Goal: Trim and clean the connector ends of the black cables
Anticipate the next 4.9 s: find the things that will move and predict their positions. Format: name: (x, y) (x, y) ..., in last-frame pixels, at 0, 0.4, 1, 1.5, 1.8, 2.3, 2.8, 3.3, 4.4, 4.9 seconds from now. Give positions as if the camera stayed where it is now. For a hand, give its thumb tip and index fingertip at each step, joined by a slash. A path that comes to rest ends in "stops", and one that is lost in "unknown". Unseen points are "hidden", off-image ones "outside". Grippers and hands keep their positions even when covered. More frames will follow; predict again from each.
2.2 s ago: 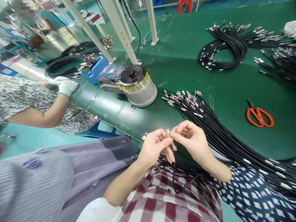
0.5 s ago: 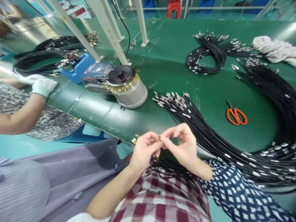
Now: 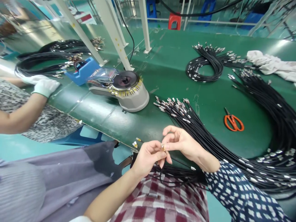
black cable with metal connector: (162, 177) (171, 158) (176, 159) stops
black cable with metal connector: hidden hidden hidden hidden (180, 120) (182, 118) (173, 126) (173, 131) (171, 150) (175, 143)
small yellow tape piece: (163, 149) (138, 141) (140, 139) hidden hidden hidden hidden hidden hidden hidden
left hand: (168, 152)/(164, 153) (143, 143)/(136, 144) (168, 135)/(166, 136) (161, 125)/(161, 125) (170, 111)/(168, 109) (169, 112)/(168, 112) (163, 127)/(166, 129) (158, 132)/(160, 133) (153, 134)/(159, 138) (154, 131)/(159, 136)
right hand: (163, 148)/(164, 137) (179, 118)/(182, 119) (174, 125)/(176, 126) (178, 117)/(178, 116) (177, 118)/(177, 117) (181, 113)/(184, 110) (170, 123)/(165, 126) (181, 131)/(179, 129) (148, 117)/(151, 121) (138, 72)/(141, 79)

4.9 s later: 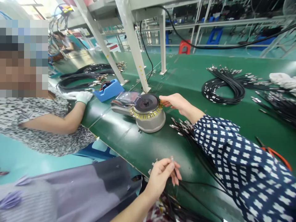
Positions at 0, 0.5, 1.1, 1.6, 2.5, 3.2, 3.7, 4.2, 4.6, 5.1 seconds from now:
black cable with metal connector: (201, 183) (199, 183) (197, 183) (198, 198) (196, 205) (196, 211) (198, 219) (198, 216) (203, 221) outside
small yellow tape piece: hidden (162, 104) (178, 130) (182, 169) (179, 175) (178, 175) (178, 178) (179, 177) (183, 184) (178, 189)
left hand: (174, 161)/(179, 168) (173, 162)/(178, 168) (175, 163)/(179, 166) (181, 179)/(178, 161) (181, 181)/(179, 166) (185, 182)/(177, 181) (186, 184)/(177, 183) (186, 185)/(183, 183) (190, 192)/(185, 193) (185, 195)/(182, 197)
right hand: (159, 97)/(161, 103) (162, 98)/(162, 101) (180, 129)/(178, 130) (184, 175)/(185, 176) (180, 177)/(182, 178) (183, 175)/(181, 178) (181, 178)/(181, 180) (181, 181)/(182, 183) (184, 187)/(181, 182) (198, 165)/(194, 164)

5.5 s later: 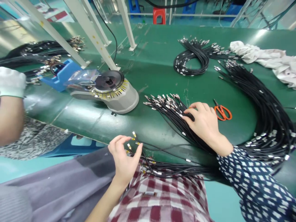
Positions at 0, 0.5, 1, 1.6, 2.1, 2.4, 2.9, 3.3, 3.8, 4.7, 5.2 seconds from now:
black cable with metal connector: hidden (177, 125) (155, 151) (158, 167) (161, 167) (161, 166) (161, 166) (160, 166) (156, 171) stops
small yellow tape piece: hidden hidden hidden (152, 125) (154, 129) (155, 130) (154, 130) (154, 131) (148, 140) (151, 139) (151, 140)
left hand: (141, 143)/(132, 139) (151, 136)/(152, 136) (149, 128)/(152, 130) (155, 141)/(158, 142) (155, 144)/(159, 148) (154, 140)/(154, 145) (153, 141)/(154, 146) (150, 144)/(148, 137) (149, 145)/(147, 135) (149, 138)/(147, 140) (149, 138)/(147, 142)
right hand: (181, 117)/(184, 115) (173, 119)/(175, 121) (165, 141)/(165, 139) (152, 133)/(153, 135) (153, 139)/(155, 143) (154, 138)/(156, 143) (152, 139)/(155, 143) (155, 134)/(158, 130) (149, 141)/(156, 134) (151, 139)/(153, 134) (155, 135)/(152, 133)

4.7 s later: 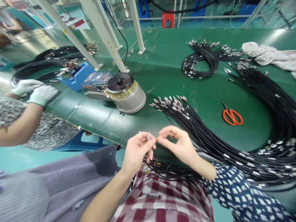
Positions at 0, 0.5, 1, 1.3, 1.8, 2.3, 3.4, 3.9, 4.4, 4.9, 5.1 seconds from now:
black cable with metal connector: (163, 170) (162, 170) (163, 169) (162, 169) (161, 172) (162, 169) (162, 171) (163, 170) (163, 170) (163, 175) (163, 186)
left hand: (156, 138)/(153, 140) (156, 138)/(153, 142) (159, 144)/(156, 132) (160, 144)/(158, 133) (160, 144)/(158, 134) (158, 142)/(158, 133) (158, 140)/(159, 133) (159, 143)/(157, 144) (161, 143)/(161, 144) (162, 144)/(163, 148) (161, 148)/(164, 153)
right hand: (158, 139)/(159, 135) (162, 136)/(159, 133) (157, 140)/(159, 145) (157, 140)/(159, 145) (156, 139)/(158, 145) (157, 139)/(159, 145) (156, 140)/(159, 144) (158, 138)/(159, 141) (155, 139)/(159, 141) (157, 143)/(158, 140) (156, 147)/(160, 145)

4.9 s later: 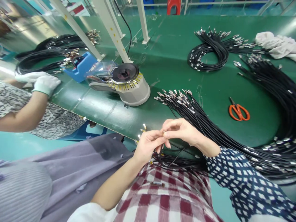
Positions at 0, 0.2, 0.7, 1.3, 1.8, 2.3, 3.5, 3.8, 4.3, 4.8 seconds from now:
orange-handled scissors: (237, 110) (237, 110) (237, 110) (237, 110) (237, 110) (237, 110) (208, 147) (206, 148) (205, 151) (207, 155)
black cable with metal connector: (169, 165) (169, 174) (167, 167) (156, 128) stops
black cable with metal connector: hidden hidden hidden (180, 124) (175, 142) (179, 146) (174, 144) (174, 146) (174, 149) (175, 152)
small yellow tape piece: (163, 133) (163, 137) (153, 128) (153, 117) (152, 109) stops
left hand: (168, 136)/(168, 140) (167, 140)/(169, 145) (155, 131)/(155, 134) (154, 122)/(155, 118) (164, 129)/(165, 130) (167, 131)/(168, 129) (182, 144)/(183, 145) (182, 146)/(183, 146) (183, 149)/(182, 150) (184, 153)/(182, 154)
right hand: (164, 135)/(164, 132) (163, 138)/(166, 137) (176, 114)/(176, 115) (179, 125)/(182, 128) (165, 128)/(165, 131) (164, 125)/(165, 126) (200, 155)/(207, 145) (199, 150)/(208, 147) (198, 151)/(212, 150) (202, 153)/(216, 155)

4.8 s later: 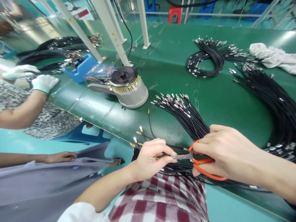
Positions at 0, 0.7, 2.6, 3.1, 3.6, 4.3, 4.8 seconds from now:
orange-handled scissors: (198, 159) (198, 161) hidden hidden (228, 111) stops
black cable with metal connector: (168, 156) (167, 155) (156, 144) (158, 144) (149, 148) (146, 144) (149, 146)
left hand: (177, 157)/(175, 158) (176, 155)/(174, 157) (144, 116)/(147, 120) (151, 119)/(151, 122) (142, 133)/(142, 137) (142, 127)/(144, 130) (142, 127)/(144, 130)

